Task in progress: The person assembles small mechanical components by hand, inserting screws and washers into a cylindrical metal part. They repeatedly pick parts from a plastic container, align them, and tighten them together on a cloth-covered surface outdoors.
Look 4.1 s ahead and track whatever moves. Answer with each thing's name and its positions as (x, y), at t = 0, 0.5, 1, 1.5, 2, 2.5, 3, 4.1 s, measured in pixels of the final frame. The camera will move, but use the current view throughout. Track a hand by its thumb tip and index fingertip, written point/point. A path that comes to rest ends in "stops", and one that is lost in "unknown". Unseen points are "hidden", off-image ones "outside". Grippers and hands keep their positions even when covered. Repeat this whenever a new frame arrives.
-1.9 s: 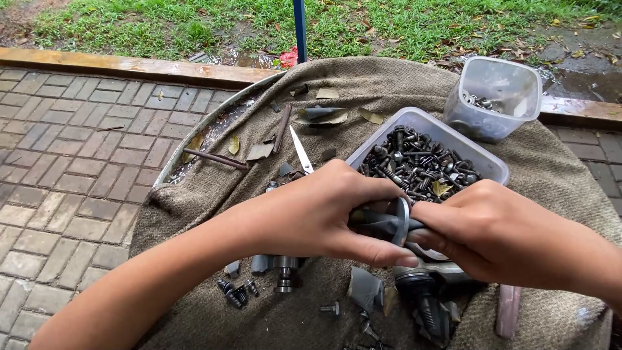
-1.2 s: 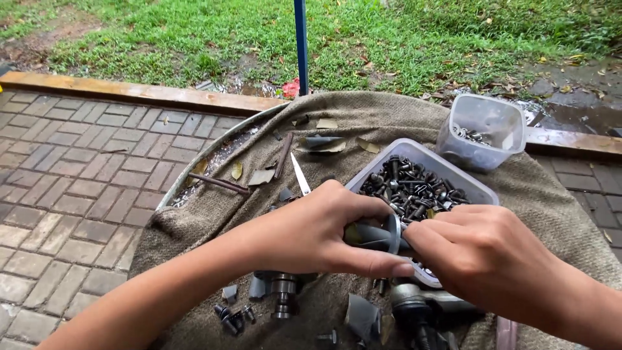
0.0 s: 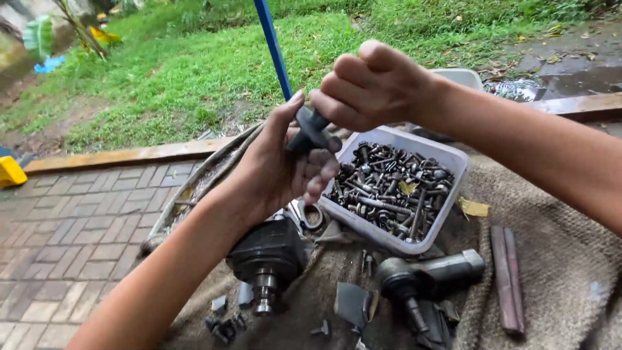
large metal washer: (311, 128) (331, 146) (316, 147) (323, 162) (320, 151) (313, 158) (315, 159) (323, 178)
rolled gray sandpaper: (313, 128) (334, 138) (332, 146) (344, 148) (338, 147) (304, 158) (299, 160) (302, 180)
left hand: (300, 93)/(333, 149) (318, 120)/(344, 167) (335, 180)/(321, 125) (342, 186)/(321, 127) (332, 181)/(318, 112) (325, 187)/(315, 118) (323, 187)/(316, 136) (325, 196)/(332, 186)
right hand: (310, 105)/(321, 96) (340, 138)/(350, 140) (329, 154)/(370, 157) (336, 111)/(376, 151) (330, 133)/(353, 160) (319, 148)/(332, 165) (319, 149)/(334, 156) (329, 183)/(345, 189)

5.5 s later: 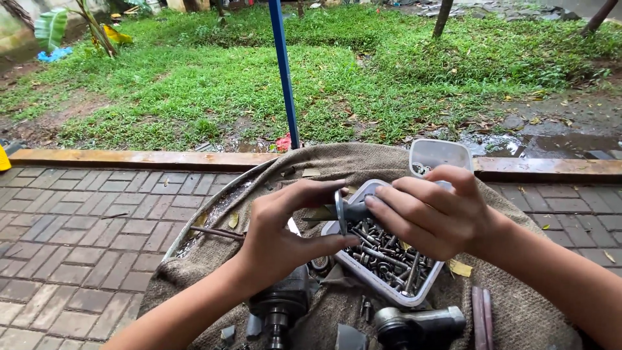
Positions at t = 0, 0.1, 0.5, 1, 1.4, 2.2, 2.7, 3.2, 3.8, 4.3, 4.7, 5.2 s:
large metal washer: (340, 213) (345, 221) (348, 229) (350, 226) (344, 221) (342, 217) (344, 220) (349, 222) (351, 223) (356, 229) (343, 224) (342, 221)
rolled gray sandpaper: (358, 210) (360, 220) (361, 227) (362, 223) (368, 219) (371, 214) (372, 213) (371, 215) (365, 221) (351, 229) (371, 218) (375, 211)
left hand: (355, 239)/(343, 183) (360, 254)/(349, 196) (360, 262)/(349, 201) (360, 258)/(349, 198) (357, 256)/(346, 194) (354, 252)/(343, 188) (355, 252)/(349, 195) (359, 255)/(350, 197) (357, 258)/(350, 201) (360, 260)/(352, 207) (354, 253)/(340, 197) (357, 253)/(340, 202)
right hand: (376, 209)/(372, 209) (371, 230)/(369, 208) (381, 239)/(371, 226) (382, 238)/(371, 211) (387, 242)/(380, 226) (387, 217)/(376, 198) (388, 201)/(389, 208) (376, 192)/(398, 221) (370, 204)/(379, 226) (365, 209)/(385, 233) (385, 201)/(398, 224) (385, 187)/(410, 217)

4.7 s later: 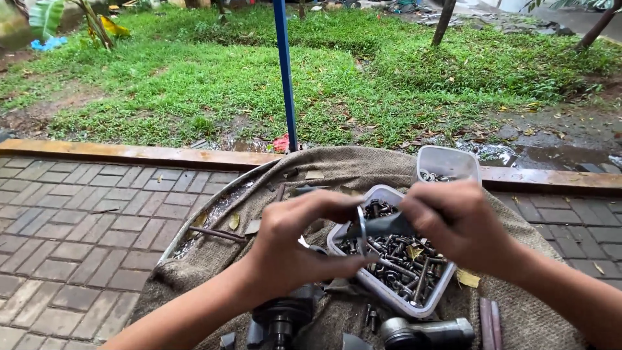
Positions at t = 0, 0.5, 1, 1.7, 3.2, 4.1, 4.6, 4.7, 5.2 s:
large metal washer: (363, 230) (361, 228) (365, 232) (369, 230) (370, 253) (374, 259) (372, 255) (371, 251) (365, 245)
rolled gray sandpaper: (387, 225) (392, 217) (384, 224) (360, 227) (371, 258) (373, 265) (373, 253) (369, 200) (367, 186)
left hand: (373, 261)/(361, 202) (375, 261)/(361, 208) (374, 264)/(363, 207) (374, 256)/(362, 205) (380, 272)/(382, 228) (383, 282)/(382, 231) (382, 270)/(381, 231) (380, 276)/(378, 227) (358, 248)/(383, 238)
right hand: (404, 208)/(414, 232) (403, 194)/(428, 225) (407, 223)/(393, 205) (402, 223)/(384, 214) (377, 237)/(371, 226) (383, 246)/(377, 236) (370, 230)/(372, 223) (377, 195)/(375, 190) (375, 193)/(377, 187)

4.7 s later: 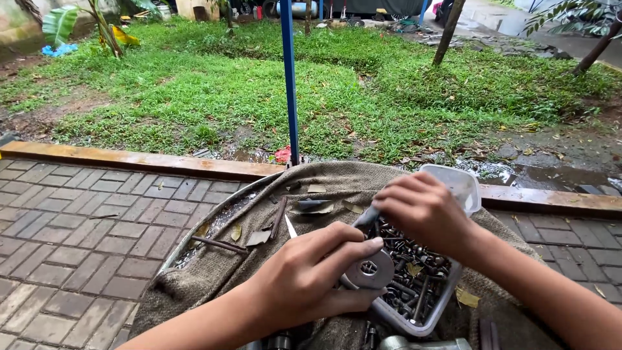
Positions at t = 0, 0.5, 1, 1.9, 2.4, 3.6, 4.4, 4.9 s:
large metal washer: (369, 268) (364, 262) (359, 255) (355, 266) (361, 280) (380, 257) (364, 250) (366, 259)
rolled gray sandpaper: (368, 216) (367, 202) (376, 188) (444, 288) (365, 231) (384, 219) (362, 216) (356, 224)
left hand: (378, 293)/(376, 245) (357, 265)/(381, 255) (357, 254)/(356, 243) (352, 251)/(348, 249) (345, 273)/(343, 267) (369, 270)/(377, 257) (399, 317)/(347, 273) (396, 348)/(346, 275)
right hand: (376, 212)/(374, 207) (374, 209)/(376, 203) (389, 201)/(378, 176) (466, 327)/(474, 309) (371, 324)/(374, 247) (377, 278)/(388, 235) (364, 268)/(374, 237) (366, 278)/(372, 239)

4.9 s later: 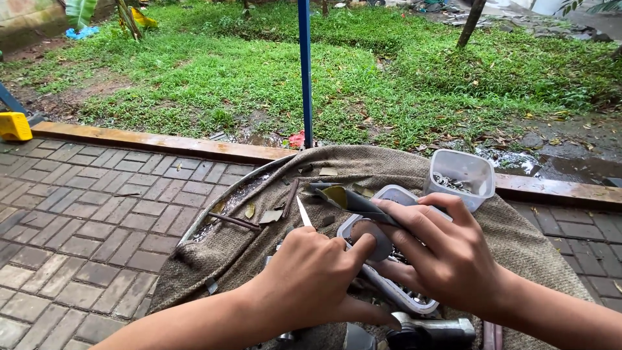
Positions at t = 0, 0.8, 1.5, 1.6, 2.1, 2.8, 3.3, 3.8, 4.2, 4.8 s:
large metal washer: (371, 240) (374, 233) (374, 240) (374, 240) (374, 239) (371, 233) (362, 222) (315, 186) (328, 202) (342, 213)
rolled gray sandpaper: (363, 206) (371, 198) (371, 212) (371, 212) (371, 205) (369, 192) (369, 185) outside stops
rolled reddish-brown sandpaper: (493, 335) (493, 335) (493, 335) (493, 335) (493, 335) (493, 335) (493, 335) (493, 335) outside (369, 233)
left hand: (397, 326)/(352, 255) (394, 298)/(367, 236) (395, 300)/(368, 245) (393, 301)/(367, 246) (375, 279)/(364, 245) (383, 277)/(370, 240) (374, 239)/(376, 214) (298, 169)/(333, 176) (317, 179)/(348, 197) (338, 183)/(367, 213)
right hand: (370, 258)/(378, 221) (374, 252)/(387, 219) (380, 256)/(385, 226) (380, 256)/(385, 226) (374, 256)/(387, 222) (369, 252)/(370, 206) (375, 239)/(377, 204) (499, 340)/(469, 328) outside/(481, 337) (392, 244)/(390, 232)

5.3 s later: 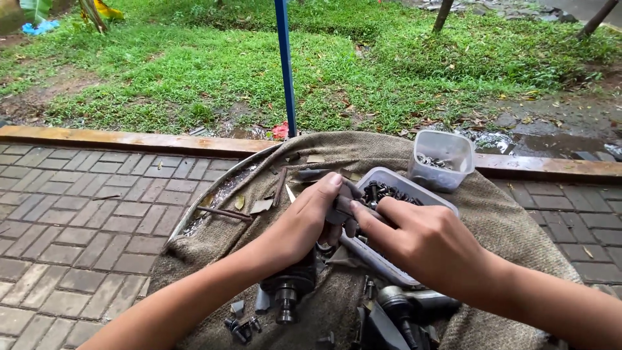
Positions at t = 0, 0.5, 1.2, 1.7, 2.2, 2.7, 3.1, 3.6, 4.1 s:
large metal washer: (340, 204) (348, 209) (357, 210) (360, 208) (365, 206) (363, 204) (376, 223) stops
rolled reddish-brown sandpaper: (362, 211) (373, 215) (388, 220) (402, 211) (387, 205) (372, 201) (372, 219) (376, 218) (371, 221)
left hand: (337, 177)/(345, 210) (348, 188)/(346, 212) (360, 209)/(364, 208) (377, 222)/(377, 196) (374, 236)/(377, 182) (380, 238)/(373, 181) (384, 257)/(384, 200) (384, 262)/(378, 198) (386, 262)/(382, 203)
right hand: (375, 224)/(357, 210) (371, 232)/(353, 214) (369, 230)/(355, 221) (373, 226)/(381, 205) (379, 221)/(371, 191) (385, 204)/(380, 198) (381, 227)/(388, 232) (384, 229)/(384, 213) (384, 228)/(385, 230)

